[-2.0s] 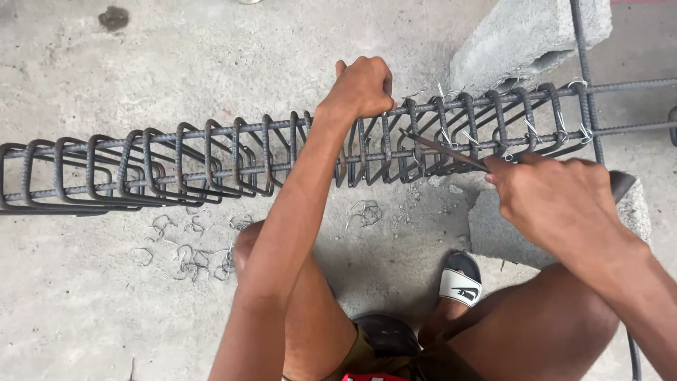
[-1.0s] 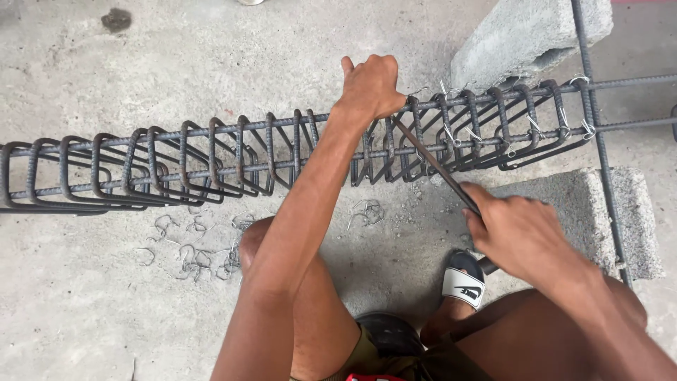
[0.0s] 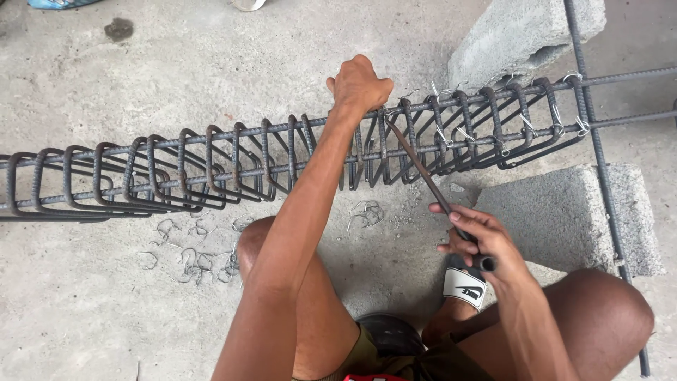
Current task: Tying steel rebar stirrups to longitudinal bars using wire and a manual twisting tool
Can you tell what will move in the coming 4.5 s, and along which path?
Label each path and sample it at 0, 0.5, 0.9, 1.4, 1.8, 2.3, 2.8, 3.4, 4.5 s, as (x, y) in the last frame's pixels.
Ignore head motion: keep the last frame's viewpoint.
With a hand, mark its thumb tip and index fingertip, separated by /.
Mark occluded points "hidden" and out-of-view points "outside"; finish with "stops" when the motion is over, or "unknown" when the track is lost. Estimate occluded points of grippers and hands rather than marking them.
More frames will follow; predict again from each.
T-handled hook twisting tool: (436, 192) (437, 191) (464, 168) (478, 145) (504, 108) (489, 115) (475, 123) (465, 174) (462, 157)
thin tie wire: (384, 111) (382, 110) hidden hidden hidden hidden (379, 93) (374, 90) (379, 106)
left hand: (373, 89)/(379, 88) (371, 100)/(377, 97) (381, 101)/(380, 104) (371, 100)/(379, 98) (405, 92)/(381, 100) (385, 110)/(380, 107) (390, 118)/(380, 102) (380, 103)/(379, 96) (390, 99)/(379, 100)
right hand: (454, 215)/(433, 205) (460, 205)/(435, 197) (490, 186)/(480, 187) (502, 166)/(494, 155) (521, 138)/(517, 124) (507, 145)/(504, 131) (493, 148)/(488, 138) (486, 188)/(474, 190) (489, 165)/(475, 177)

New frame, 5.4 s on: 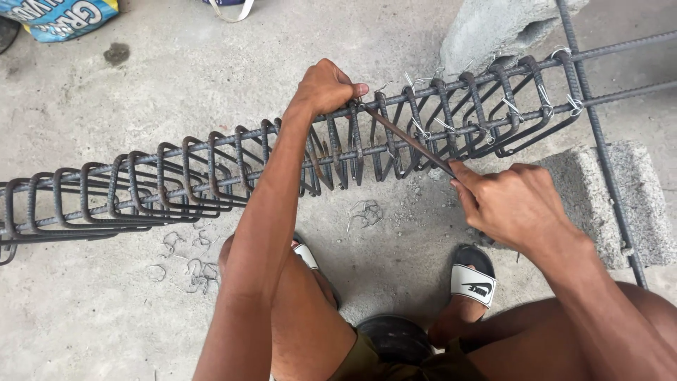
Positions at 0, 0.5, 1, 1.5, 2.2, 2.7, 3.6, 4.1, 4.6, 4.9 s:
T-handled hook twisting tool: (439, 163) (439, 182) (463, 157) (453, 154) (444, 173) (439, 176) (436, 177) (437, 176) (442, 174) (435, 177)
left hand: (365, 90)/(357, 95) (379, 91)/(361, 95) (374, 104)/(361, 103) (347, 99)/(351, 99) (359, 103)/(358, 101) (370, 101)/(362, 101) (368, 108)/(364, 104) (358, 99)/(359, 98) (358, 102)/(356, 101) (371, 123)/(360, 106)
right hand: (468, 183)/(465, 164) (462, 200)/(451, 192) (489, 182)/(489, 170) (480, 180)/(479, 170) (468, 190)/(463, 182) (469, 198)/(468, 191) (460, 195)/(460, 188) (463, 199)/(453, 194) (468, 191)/(459, 193) (462, 201)/(459, 192)

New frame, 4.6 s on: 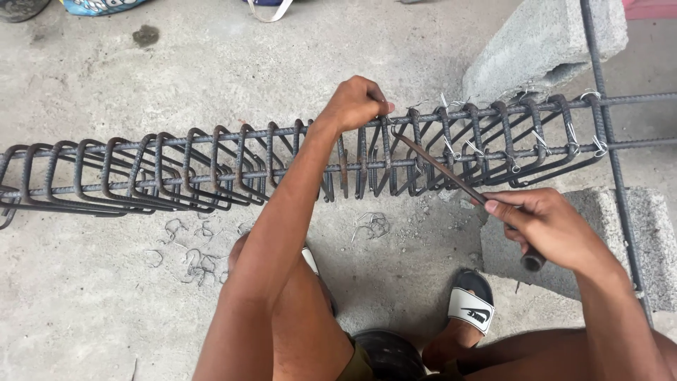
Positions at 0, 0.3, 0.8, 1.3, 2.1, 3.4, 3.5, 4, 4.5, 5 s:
T-handled hook twisting tool: (465, 188) (460, 190) (487, 172) (428, 165) (405, 167) (471, 211) (460, 211) (451, 207) (385, 190) (386, 180)
left hand: (389, 110)/(386, 108) (400, 132)/(390, 113) (402, 132)/(388, 117) (379, 99)/(368, 86) (334, 99)/(330, 95) (343, 283)/(334, 272) (364, 257)/(362, 255) (356, 239)/(356, 231) (354, 236)/(351, 225) (354, 235)/(351, 227)
right hand: (490, 208)/(480, 209) (486, 216)/(482, 207) (515, 201)/(512, 192) (439, 200)/(430, 188) (409, 202)/(404, 186) (477, 238)/(469, 221) (473, 244)/(464, 228) (453, 252)/(452, 232) (391, 230)/(390, 211) (390, 228)/(391, 208)

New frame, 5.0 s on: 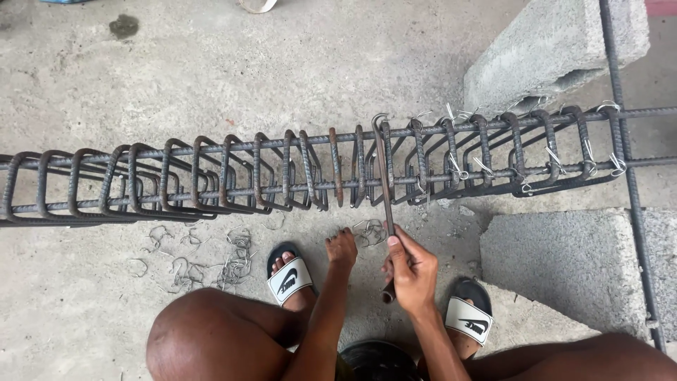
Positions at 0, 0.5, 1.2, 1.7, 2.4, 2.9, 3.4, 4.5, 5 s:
T-handled hook twisting tool: (386, 201) (431, 193) (586, 183) (602, 153) (606, 157) (617, 160) stops
thin tie wire: (368, 233) (373, 230) (430, 265) (461, 239) (458, 242) (477, 203) (477, 182) (474, 185) (485, 192)
left hand: (349, 239)/(345, 231) (359, 240)/(356, 229) (396, 273)/(401, 273) (447, 246)/(450, 243) (458, 243)/(457, 238) (467, 209)/(469, 204) (456, 207)/(472, 197) (463, 169)/(473, 190) (465, 180)/(467, 211)
right hand: (388, 247)/(390, 226) (427, 240)/(423, 221) (584, 226)/(584, 201) (616, 184)/(624, 163) (606, 193)/(623, 166) (499, 210)/(487, 189) (484, 190)/(485, 171) (472, 196)/(468, 191) (470, 197)/(466, 189)

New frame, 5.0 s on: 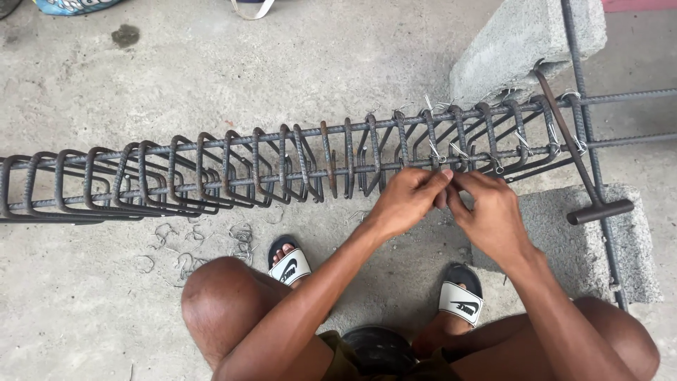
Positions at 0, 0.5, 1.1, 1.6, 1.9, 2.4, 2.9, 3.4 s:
thin tie wire: (449, 180) (441, 178) (430, 185) (434, 190) (435, 201) (434, 226) (430, 230) (438, 185)
left hand: (443, 175)/(447, 203) (437, 174)/(435, 206) (417, 179)/(413, 209) (430, 182)/(415, 212) (434, 194)/(416, 225) (425, 227)/(411, 245) (425, 230)/(408, 251) (433, 173)/(420, 208)
right hand: (450, 191)/(446, 184) (447, 189)/(444, 179) (441, 199)/(433, 191) (436, 202)/(423, 210) (436, 202)/(423, 227) (431, 226)/(442, 262) (433, 235)/(452, 261) (451, 193)/(453, 187)

